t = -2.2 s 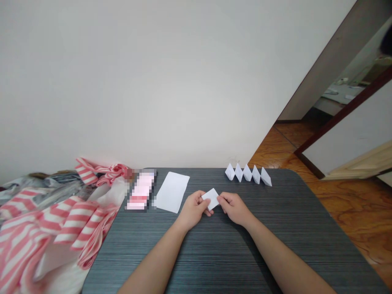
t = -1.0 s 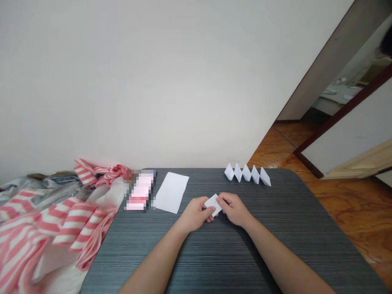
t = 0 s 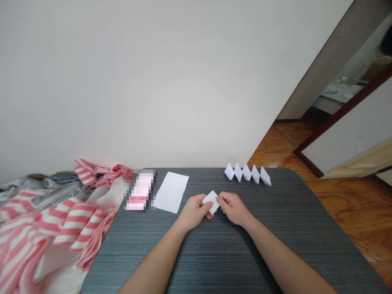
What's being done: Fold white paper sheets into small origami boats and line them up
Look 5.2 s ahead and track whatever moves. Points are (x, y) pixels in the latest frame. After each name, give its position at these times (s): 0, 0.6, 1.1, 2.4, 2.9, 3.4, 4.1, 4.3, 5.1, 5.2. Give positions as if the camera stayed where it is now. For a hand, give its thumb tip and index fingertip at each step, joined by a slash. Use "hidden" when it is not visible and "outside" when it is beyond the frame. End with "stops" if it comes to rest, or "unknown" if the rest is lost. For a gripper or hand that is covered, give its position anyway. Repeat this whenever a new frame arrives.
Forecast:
left hand: (213, 202)/(214, 206) (210, 197)/(215, 203) (209, 196)/(211, 200) (210, 198)/(215, 199) (214, 205)/(212, 192) (210, 200)/(208, 202) (210, 199)/(209, 194) (211, 199)/(214, 198) (211, 200)/(213, 201) (211, 200)/(213, 202)
right hand: (217, 199)/(220, 208) (218, 200)/(221, 210) (217, 205)/(212, 200) (220, 198)/(218, 202) (221, 196)/(219, 199) (221, 196)/(219, 200) (220, 198)/(218, 195) (221, 197)/(217, 195) (216, 201)/(217, 206) (216, 201)/(218, 206)

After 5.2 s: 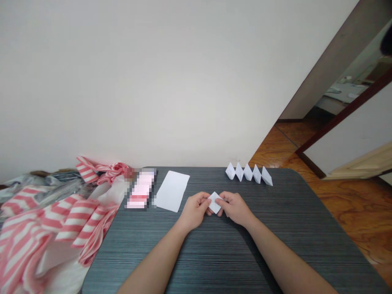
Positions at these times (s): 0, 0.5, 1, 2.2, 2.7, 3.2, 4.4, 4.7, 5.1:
right hand: (217, 200)/(218, 206) (216, 201)/(217, 207) (218, 199)/(219, 207) (217, 202)/(218, 209) (218, 200)/(221, 208) (219, 199)/(221, 207) (218, 201)/(213, 195) stops

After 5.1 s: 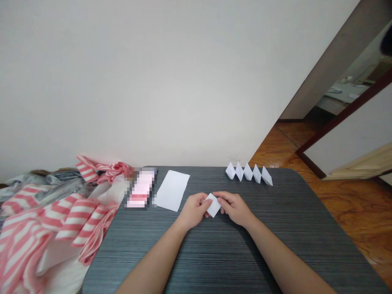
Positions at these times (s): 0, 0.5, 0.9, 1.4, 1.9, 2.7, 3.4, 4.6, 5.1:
right hand: (219, 199)/(213, 196) (218, 205)/(213, 203) (217, 208)/(211, 204) (217, 204)/(212, 205) (217, 202)/(216, 196) (217, 201)/(218, 208) stops

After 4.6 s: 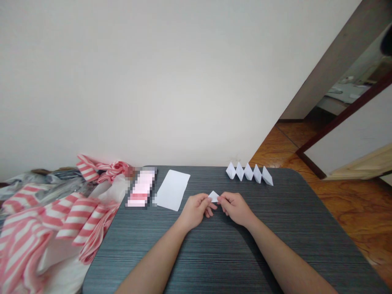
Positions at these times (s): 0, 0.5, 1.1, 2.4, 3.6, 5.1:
left hand: (211, 198)/(216, 203) (210, 197)/(215, 203) (209, 196)/(211, 202) (213, 200)/(217, 200) (211, 199)/(212, 192) (216, 203)/(216, 208)
right hand: (219, 198)/(220, 206) (219, 198)/(220, 207) (217, 202)/(218, 209) (217, 202)/(216, 199) (219, 199)/(212, 194) (218, 199)/(219, 205)

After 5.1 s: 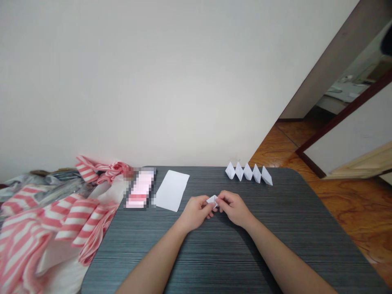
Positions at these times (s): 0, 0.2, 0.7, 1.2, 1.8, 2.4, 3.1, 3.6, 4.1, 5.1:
folded white paper boat: (213, 201) (213, 203) (214, 205) (215, 205) (215, 205) (214, 205) (212, 196) (212, 193) (215, 195) (211, 196)
left hand: (215, 204)/(216, 208) (216, 205)/(217, 212) (217, 206)/(218, 213) (217, 205)/(218, 213) (215, 202)/(216, 209) (213, 200)/(215, 208) (206, 193)/(210, 193) (202, 191)/(203, 190) (205, 193)/(205, 193) (211, 199)/(209, 193)
right hand: (217, 200)/(218, 206) (216, 201)/(216, 204) (217, 200)/(218, 207) (217, 201)/(218, 208) (217, 200)/(219, 206) (217, 201)/(216, 204) (222, 194)/(220, 195) (226, 190)/(223, 191) (221, 199)/(220, 187) (219, 199)/(215, 200)

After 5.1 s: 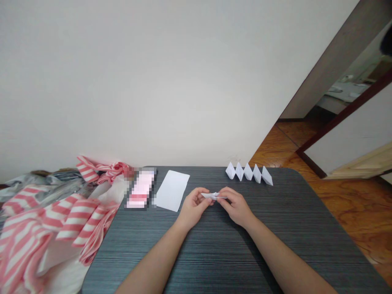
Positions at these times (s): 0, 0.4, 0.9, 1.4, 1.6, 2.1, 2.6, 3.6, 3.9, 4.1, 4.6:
left hand: (211, 199)/(209, 193) (210, 199)/(210, 198) (212, 200)/(209, 191) (210, 199)/(208, 199) (212, 200)/(210, 202) (214, 203)/(215, 209) (215, 205)/(217, 210) (210, 197)/(213, 198) (211, 200)/(212, 200) stops
right hand: (219, 199)/(215, 200) (219, 199)/(218, 192) (219, 200)/(216, 195) (216, 202)/(216, 199) (217, 202)/(216, 204) (217, 201)/(215, 205) (217, 202)/(217, 208) (220, 199)/(219, 204) (219, 200)/(217, 204) stops

